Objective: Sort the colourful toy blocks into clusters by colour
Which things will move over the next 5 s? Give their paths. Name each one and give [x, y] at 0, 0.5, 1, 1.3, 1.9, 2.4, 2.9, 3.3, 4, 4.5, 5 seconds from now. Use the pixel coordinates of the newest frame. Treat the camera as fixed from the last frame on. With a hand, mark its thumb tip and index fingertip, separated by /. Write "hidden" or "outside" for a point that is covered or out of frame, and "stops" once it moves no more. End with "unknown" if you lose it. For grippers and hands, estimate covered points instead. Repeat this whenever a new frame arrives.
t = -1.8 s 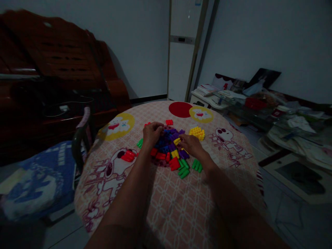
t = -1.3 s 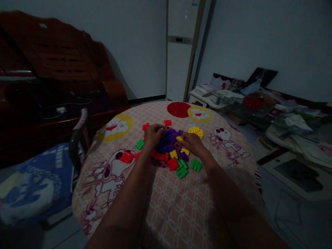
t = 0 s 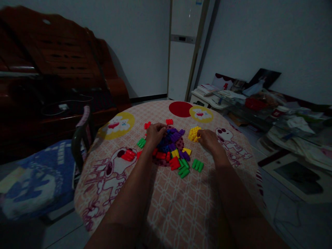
yellow toy block: [187, 151] [184, 150] [202, 139] [204, 138] [201, 140] hidden hidden hidden hidden hidden hidden
yellow toy block: [175, 154] [175, 154] [175, 154] [175, 154] [175, 154] [175, 154] [186, 136] [211, 133] [205, 137] hidden hidden
left hand: [165, 129]/[168, 128] [165, 129]/[168, 128] [165, 129]/[168, 128] [165, 129]/[168, 128] [165, 129]/[168, 128] [147, 124]/[148, 122] [148, 125]/[150, 123] stops
right hand: [200, 139]/[197, 136] [186, 151]/[184, 151] [202, 137]/[199, 136] [209, 139]/[204, 138] [205, 143]/[205, 144] [180, 152]/[181, 152] [187, 138]/[189, 134] [213, 134]/[211, 132] [206, 134]/[205, 138] [206, 129]/[205, 133] [178, 143]/[173, 135]

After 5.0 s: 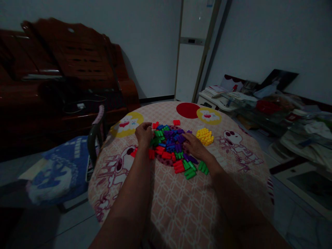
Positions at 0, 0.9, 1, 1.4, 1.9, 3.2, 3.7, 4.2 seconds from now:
purple toy block: hidden [180, 143] [182, 142] [210, 126] [221, 135] stops
purple toy block: hidden hidden hidden hidden hidden [228, 125] [226, 133] hidden
right hand: [184, 143]/[180, 135] [181, 147]/[179, 142] [183, 147]/[180, 141] [211, 129]/[212, 128] [221, 135]/[223, 135] [228, 127]/[228, 126] [226, 135]/[228, 134] unknown

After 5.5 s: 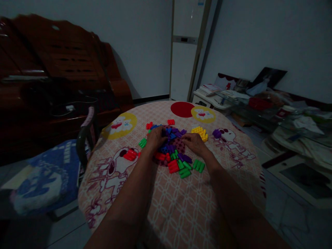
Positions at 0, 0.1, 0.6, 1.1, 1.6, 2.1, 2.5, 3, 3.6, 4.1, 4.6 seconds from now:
purple toy block: hidden hidden [183, 132] [207, 124] [224, 131] [220, 132] hidden hidden hidden hidden hidden
purple toy block: hidden hidden hidden hidden hidden hidden hidden hidden [207, 128] [227, 131] [225, 131]
left hand: [165, 138]/[165, 131] [166, 137]/[165, 131] [183, 136]/[186, 129] [180, 134]/[184, 126] [175, 130]/[177, 125] [149, 123]/[150, 119] [155, 129]/[157, 125] [171, 136]/[171, 136] [176, 145]/[177, 143] [171, 149]/[175, 147] [170, 149]/[174, 147]
right hand: [184, 141]/[180, 141] [184, 141]/[180, 141] [186, 130]/[186, 136] [211, 124]/[212, 123] [226, 131]/[225, 130] [226, 130]/[223, 128] [220, 128]/[217, 125] [197, 129]/[194, 128] [207, 127]/[209, 126] [228, 132]/[227, 132] [229, 131]/[226, 133]

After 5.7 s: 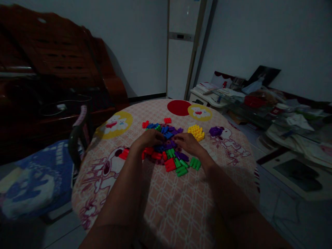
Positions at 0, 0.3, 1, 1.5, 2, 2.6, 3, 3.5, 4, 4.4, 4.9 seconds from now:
purple toy block: hidden [167, 145] [186, 128] [228, 130] [224, 138] [220, 135] [220, 134] hidden hidden hidden hidden
purple toy block: hidden hidden hidden hidden hidden hidden hidden [177, 136] [182, 129] [221, 130] [218, 131]
left hand: [161, 143]/[165, 141] [162, 147]/[164, 146] [164, 145]/[164, 147] [164, 144]/[164, 146] [162, 146]/[165, 147] [162, 144]/[164, 145] [166, 139]/[166, 140] [174, 132]/[172, 132] [176, 130]/[173, 132] [172, 127]/[168, 130] [169, 127]/[164, 130]
right hand: [175, 142]/[172, 142] [170, 149]/[166, 147] [187, 131]/[187, 129] [229, 130]/[230, 128] [228, 138]/[227, 138] [223, 136]/[224, 135] [225, 135]/[224, 133] [183, 137]/[182, 127] [183, 132]/[179, 128] [221, 131]/[219, 130] [220, 136]/[217, 134]

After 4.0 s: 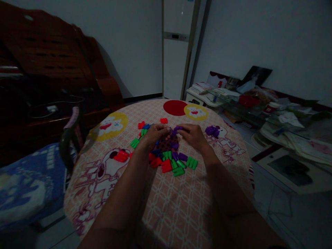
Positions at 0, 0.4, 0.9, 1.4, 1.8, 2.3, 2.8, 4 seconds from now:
purple toy block: [177, 129] [217, 129] [214, 130] hidden hidden hidden hidden hidden
purple toy block: [175, 145] [175, 145] [175, 145] [175, 145] [183, 136] [225, 124] [223, 130] [219, 130]
left hand: [172, 130]/[169, 132] [168, 127]/[164, 130] [165, 127]/[160, 130] [168, 134]/[166, 136] stops
right hand: [179, 132]/[175, 129] [217, 130]/[215, 129] [216, 135]/[213, 133] [177, 142]/[174, 140] [181, 139]/[178, 136] [223, 127]/[224, 121] [222, 130]/[223, 125] [220, 132]/[217, 127]

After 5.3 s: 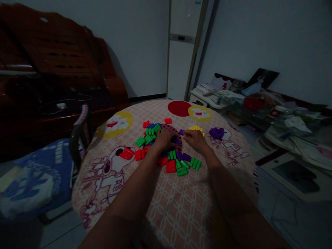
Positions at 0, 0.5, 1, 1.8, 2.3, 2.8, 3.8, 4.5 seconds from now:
purple toy block: [174, 139] [176, 142] [209, 128] hidden hidden hidden hidden hidden
left hand: [176, 145]/[176, 136] [169, 142]/[174, 139] [170, 140]/[172, 137] [170, 139]/[172, 137] [171, 135]/[172, 132] [171, 135]/[171, 132] [178, 139]/[181, 131] [180, 134]/[181, 132]
right hand: [184, 137]/[180, 135] [179, 145]/[175, 141] [211, 128]/[209, 125] [204, 132]/[201, 132] [197, 146]/[194, 140] [196, 143]/[193, 141] [181, 139]/[176, 136] unknown

